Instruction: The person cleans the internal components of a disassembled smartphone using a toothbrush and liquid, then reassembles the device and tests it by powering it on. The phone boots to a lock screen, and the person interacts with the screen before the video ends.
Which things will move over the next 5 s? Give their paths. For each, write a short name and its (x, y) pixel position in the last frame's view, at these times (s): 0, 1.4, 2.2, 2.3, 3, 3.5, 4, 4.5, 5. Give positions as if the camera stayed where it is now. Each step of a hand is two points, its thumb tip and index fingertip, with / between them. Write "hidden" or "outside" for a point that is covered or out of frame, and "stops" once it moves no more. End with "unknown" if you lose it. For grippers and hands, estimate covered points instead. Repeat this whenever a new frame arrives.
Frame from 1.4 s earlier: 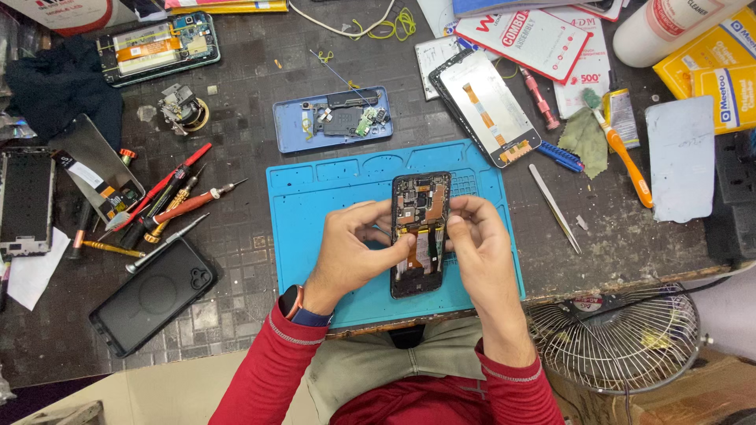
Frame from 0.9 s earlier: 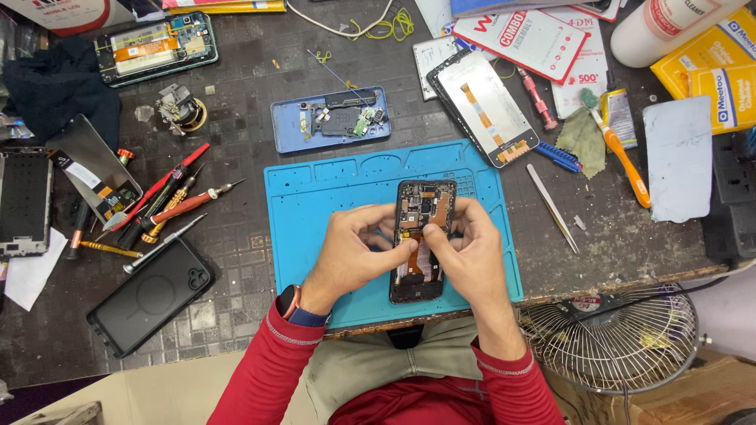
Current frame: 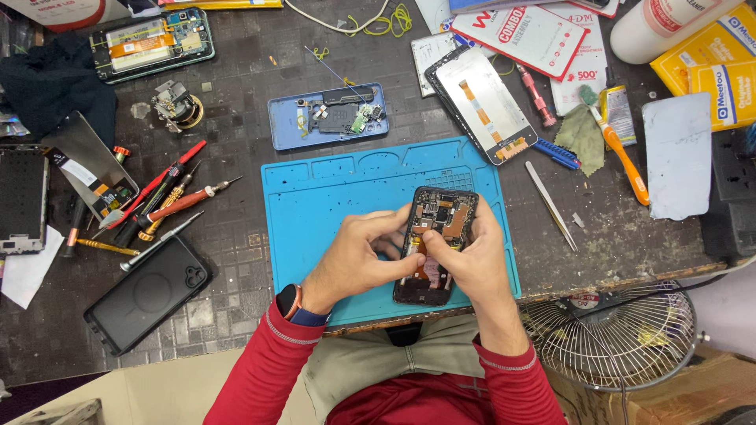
opened black smartphone: (433, 246) (401, 254) (406, 250) stops
small white bottle cap: hidden hidden hidden hidden hidden outside (654, 175) (638, 180) (580, 178)
left hand: (420, 261)/(422, 200) (415, 289)/(411, 219) (407, 279)/(414, 220) stops
right hand: (426, 231)/(438, 199) (468, 224)/(479, 201) (675, 105)/(734, 66) (713, 65)/outside outside (738, 45)/(723, 36) (617, 177)/(641, 157) (600, 191)/(636, 156) (632, 164)/(637, 159)

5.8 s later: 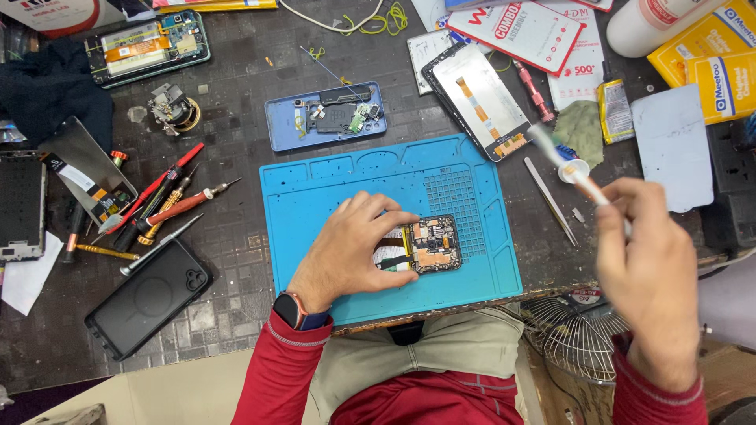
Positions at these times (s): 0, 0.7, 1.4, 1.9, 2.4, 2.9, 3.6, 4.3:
orange and white toothbrush: (588, 189) (472, 249) (474, 238) stops
right hand: (607, 203)/(617, 189) (507, 272)/(460, 237) (507, 256)/(458, 227) (506, 253)/(460, 228) (507, 258)/(459, 237) stops

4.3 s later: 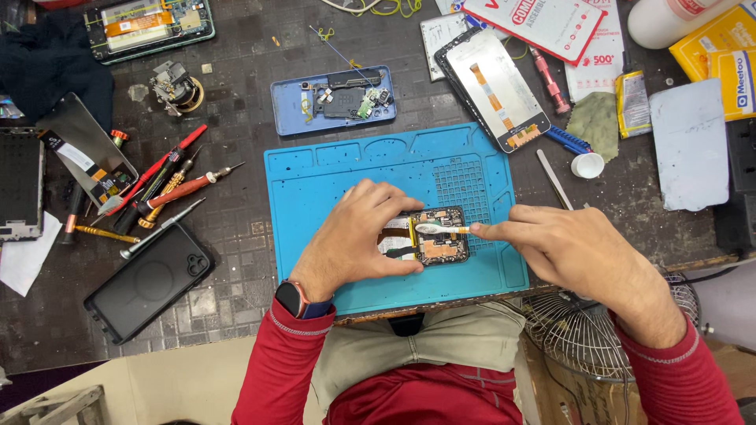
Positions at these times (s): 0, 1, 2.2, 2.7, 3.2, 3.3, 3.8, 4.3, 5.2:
orange and white toothbrush: (481, 230) (473, 256) (441, 255) (476, 258) (476, 257) (475, 258) (476, 259) (475, 259) (485, 250)
left hand: (417, 271)/(418, 209) (418, 272)/(418, 210) (414, 262)/(419, 211) (413, 255)/(417, 209) (403, 250)/(415, 209) stops
right hand: (518, 249)/(469, 222) (485, 287)/(466, 257) (454, 279)/(436, 259) (506, 281)/(470, 244) (509, 284)/(465, 244) (509, 282)/(463, 243) (519, 286)/(463, 245) (513, 282)/(463, 245) (517, 270)/(484, 232)

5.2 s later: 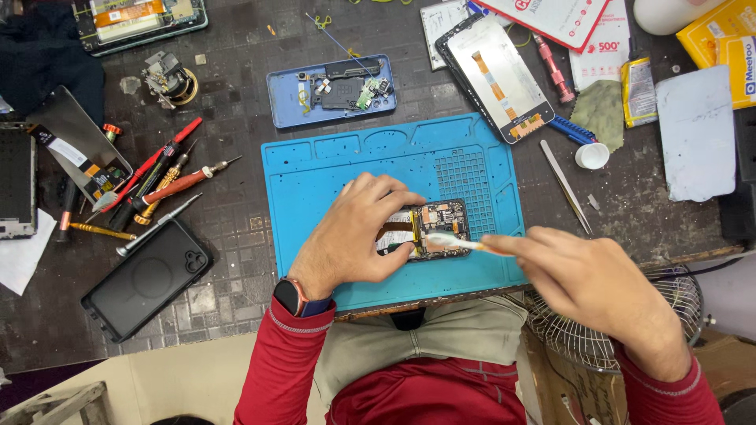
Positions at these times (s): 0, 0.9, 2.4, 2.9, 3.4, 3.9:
orange and white toothbrush: (489, 248) (627, 119) (626, 138) stops
left hand: (404, 248)/(417, 204) (406, 248)/(419, 204) (389, 234)/(417, 205) (405, 230)/(417, 205) stops
right hand: (521, 267)/(487, 229) (577, 166)/(579, 141) (688, 74)/(706, 45) (441, 255)/(428, 229) (440, 254)/(423, 226) (453, 254)/(424, 225)

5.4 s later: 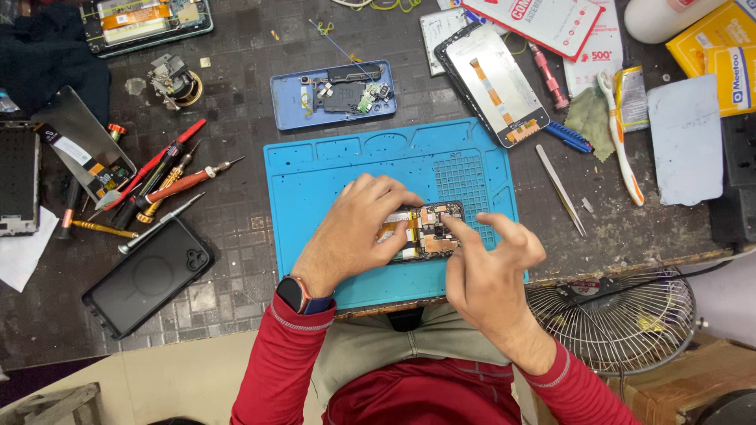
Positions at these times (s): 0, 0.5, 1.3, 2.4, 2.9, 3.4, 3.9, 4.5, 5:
left hand: (403, 228)/(415, 204) (403, 229)/(415, 204) (401, 228)/(415, 205) (403, 230)/(415, 208) (403, 232)/(416, 207) (402, 230)/(415, 206) (403, 229)/(415, 207) (414, 263)/(415, 205) (421, 255)/(401, 202)
right hand: (460, 255)/(442, 221) (438, 256)/(423, 228) (446, 283)/(433, 258) (457, 284)/(428, 253) (455, 289)/(425, 256) (446, 286)/(427, 252) (416, 260)/(420, 225) (434, 265)/(441, 225) (475, 264)/(483, 228)

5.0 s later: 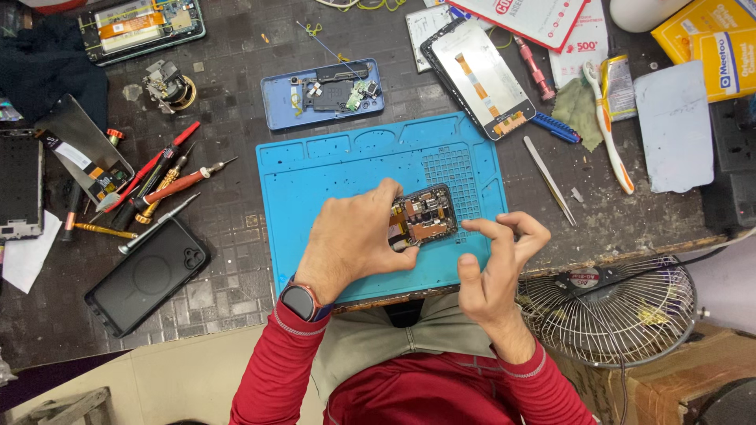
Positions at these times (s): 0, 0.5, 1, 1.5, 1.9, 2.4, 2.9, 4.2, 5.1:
opened black smartphone: (404, 222) (412, 173) (432, 215) (418, 235) (418, 229) (404, 199) stops
left hand: (414, 248)/(393, 197) (420, 181)/(400, 163) (427, 238)/(421, 150) (412, 251)/(401, 217) (417, 241)/(414, 202) (415, 196)/(408, 162) (416, 191)/(406, 157) (407, 187)/(401, 149) (405, 193)/(402, 158)
right hand: (465, 255)/(474, 220) (435, 235)/(453, 190) (470, 230)/(438, 191) (466, 245)/(423, 214) (466, 238)/(419, 218) (429, 234)/(442, 199) (432, 228)/(443, 196) (430, 222)/(436, 188) (429, 223)/(435, 192)

